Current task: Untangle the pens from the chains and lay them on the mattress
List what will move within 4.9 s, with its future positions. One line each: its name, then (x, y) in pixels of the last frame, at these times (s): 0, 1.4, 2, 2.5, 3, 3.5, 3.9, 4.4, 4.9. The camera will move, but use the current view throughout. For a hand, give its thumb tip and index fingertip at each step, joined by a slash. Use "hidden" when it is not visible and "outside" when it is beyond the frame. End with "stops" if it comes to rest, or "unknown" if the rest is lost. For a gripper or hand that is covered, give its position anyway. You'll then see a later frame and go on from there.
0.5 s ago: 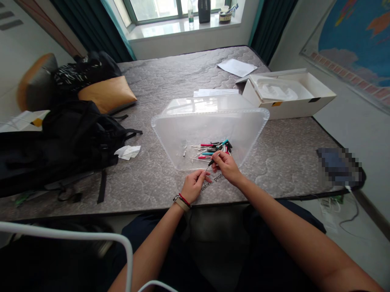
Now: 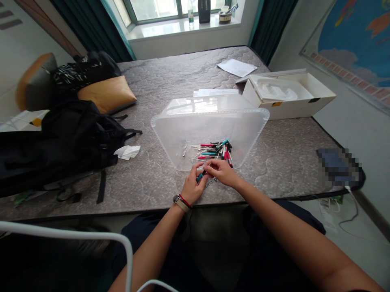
teal pen with black grip: (201, 174) (200, 170) (200, 173) (202, 173) (201, 175) (202, 174) (204, 168) (200, 165) (197, 162)
left hand: (207, 176)/(206, 164) (204, 171)/(206, 168) (205, 172)/(207, 169) (207, 175)/(208, 171) (205, 176)/(207, 171) (206, 176)/(208, 171) (195, 168)/(206, 165) (186, 164)/(200, 161) (179, 161)/(193, 160)
right hand: (205, 167)/(205, 168) (207, 166)/(202, 159) (207, 163)/(207, 161) (209, 163)/(208, 164) (210, 167)/(209, 168) (209, 167)/(212, 171) (213, 159)/(213, 162) (212, 156)/(213, 165) (211, 161)/(209, 158)

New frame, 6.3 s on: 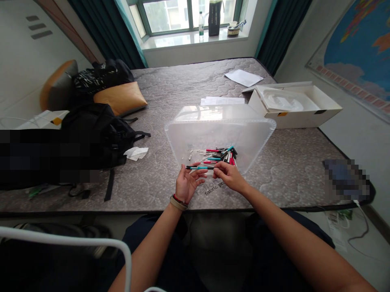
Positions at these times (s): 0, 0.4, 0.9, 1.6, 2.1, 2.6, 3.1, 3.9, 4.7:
teal pen with black grip: (200, 168) (201, 166) (209, 177) (160, 178) (160, 177) (158, 181) stops
black pen grip section: hidden hidden hidden hidden hidden hidden hidden (214, 157) (203, 169)
left hand: (185, 164)/(200, 164) (189, 165)/(200, 165) (205, 178)/(204, 175) (163, 181)/(161, 181) (163, 179)/(158, 183) (197, 172)/(197, 172) (206, 165)/(207, 164) (212, 165)/(209, 160) (207, 169)/(208, 167)
right hand: (214, 170)/(214, 171) (216, 167)/(215, 167) (217, 164)/(218, 167) (206, 181)/(211, 187) (209, 172)/(211, 179) (204, 179)/(208, 183) (224, 160)/(221, 158) (215, 153)/(215, 152) (205, 165)/(203, 163)

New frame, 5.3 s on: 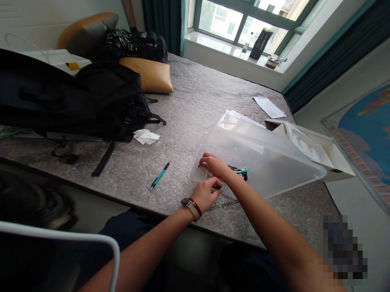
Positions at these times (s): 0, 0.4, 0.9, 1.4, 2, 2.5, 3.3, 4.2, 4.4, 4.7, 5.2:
black pen grip section: (218, 189) (220, 185) (224, 185) (225, 187) stops
left hand: (221, 191)/(223, 188) (224, 189)/(223, 186) (227, 190)/(222, 184) (227, 191)/(225, 187) (228, 192)/(227, 189) (226, 190)/(225, 187) (225, 191)/(227, 189) (225, 186)/(221, 195) (223, 184)/(217, 197) (222, 183)/(214, 197) (222, 184)/(213, 197)
right hand: (202, 166)/(199, 166) (206, 166)/(205, 165) (228, 190)/(227, 187) (230, 191)/(227, 188) (233, 192)/(230, 189) (231, 191)/(227, 188) (230, 190)/(227, 193) (231, 190)/(228, 191) stops

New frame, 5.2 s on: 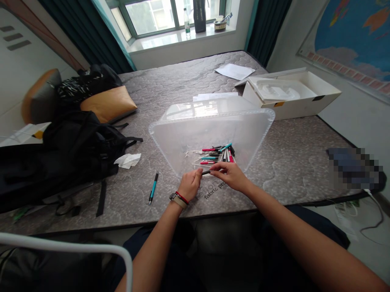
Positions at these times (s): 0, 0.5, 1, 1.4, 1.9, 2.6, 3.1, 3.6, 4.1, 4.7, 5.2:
black pen grip section: (206, 172) (208, 173) (209, 172) (206, 169) (185, 170) (188, 172) (191, 167) stops
left hand: (201, 169)/(201, 184) (205, 171)/(203, 184) (206, 172)/(205, 180) (206, 171)/(204, 169) (185, 164)/(188, 160) (190, 170)/(194, 165) (189, 168)/(195, 162) stops
right hand: (211, 173)/(210, 170) (212, 168)/(215, 179) (211, 170)/(216, 178) (210, 171)/(212, 176) (210, 171)/(212, 174) (218, 153)/(214, 154) (217, 152)/(215, 154) (217, 154)/(216, 154) (221, 153)/(220, 152) (219, 153)/(219, 154) (221, 150)/(221, 152)

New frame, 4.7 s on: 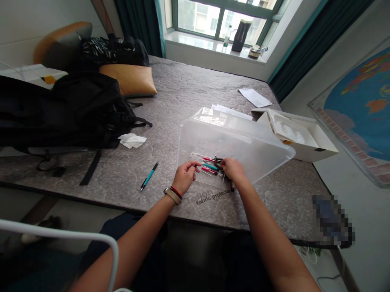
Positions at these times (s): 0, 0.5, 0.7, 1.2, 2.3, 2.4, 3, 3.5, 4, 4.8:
black pen grip section: (196, 169) (198, 169) (198, 169) (206, 172) (203, 168) (200, 165) (194, 162) (195, 166) (197, 165) (201, 170)
left hand: (195, 168)/(201, 164) (198, 169)/(203, 165) (200, 169)/(204, 166) (210, 176)/(210, 169) (207, 172)/(206, 164) (203, 168)/(203, 162) (196, 164)/(195, 157) (198, 168)/(197, 159) (199, 169)/(199, 159) (202, 172)/(207, 163)
right hand: (222, 165)/(222, 166) (225, 163)/(224, 165) (222, 163)/(220, 164) (215, 172)/(212, 169) (221, 169)/(220, 165) (221, 170)/(220, 168) (210, 175)/(209, 176) (217, 171)/(215, 171) (220, 179)/(218, 175) (215, 181)/(214, 173)

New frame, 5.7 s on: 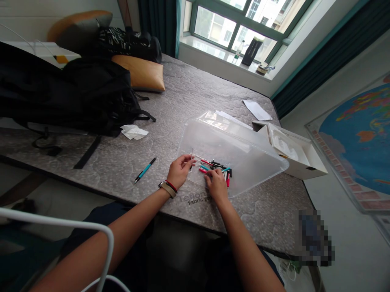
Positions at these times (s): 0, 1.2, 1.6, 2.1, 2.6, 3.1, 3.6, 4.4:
black pen grip section: (191, 165) (188, 166) (189, 161) (183, 160) (200, 169) (205, 167) (195, 166) (195, 165)
left hand: (196, 159)/(195, 158) (189, 167)/(192, 166) (198, 159)/(196, 158) (192, 160)/(192, 161) (204, 164)/(205, 168) (197, 153)/(210, 163) (187, 149)/(192, 167) (194, 152)/(197, 169)
right hand: (207, 175)/(206, 173) (211, 168)/(210, 167) (208, 165)/(208, 167) (203, 161)/(204, 162) (226, 177)/(228, 168) (223, 176)/(224, 173) (224, 173)/(222, 176) (210, 178)/(210, 177)

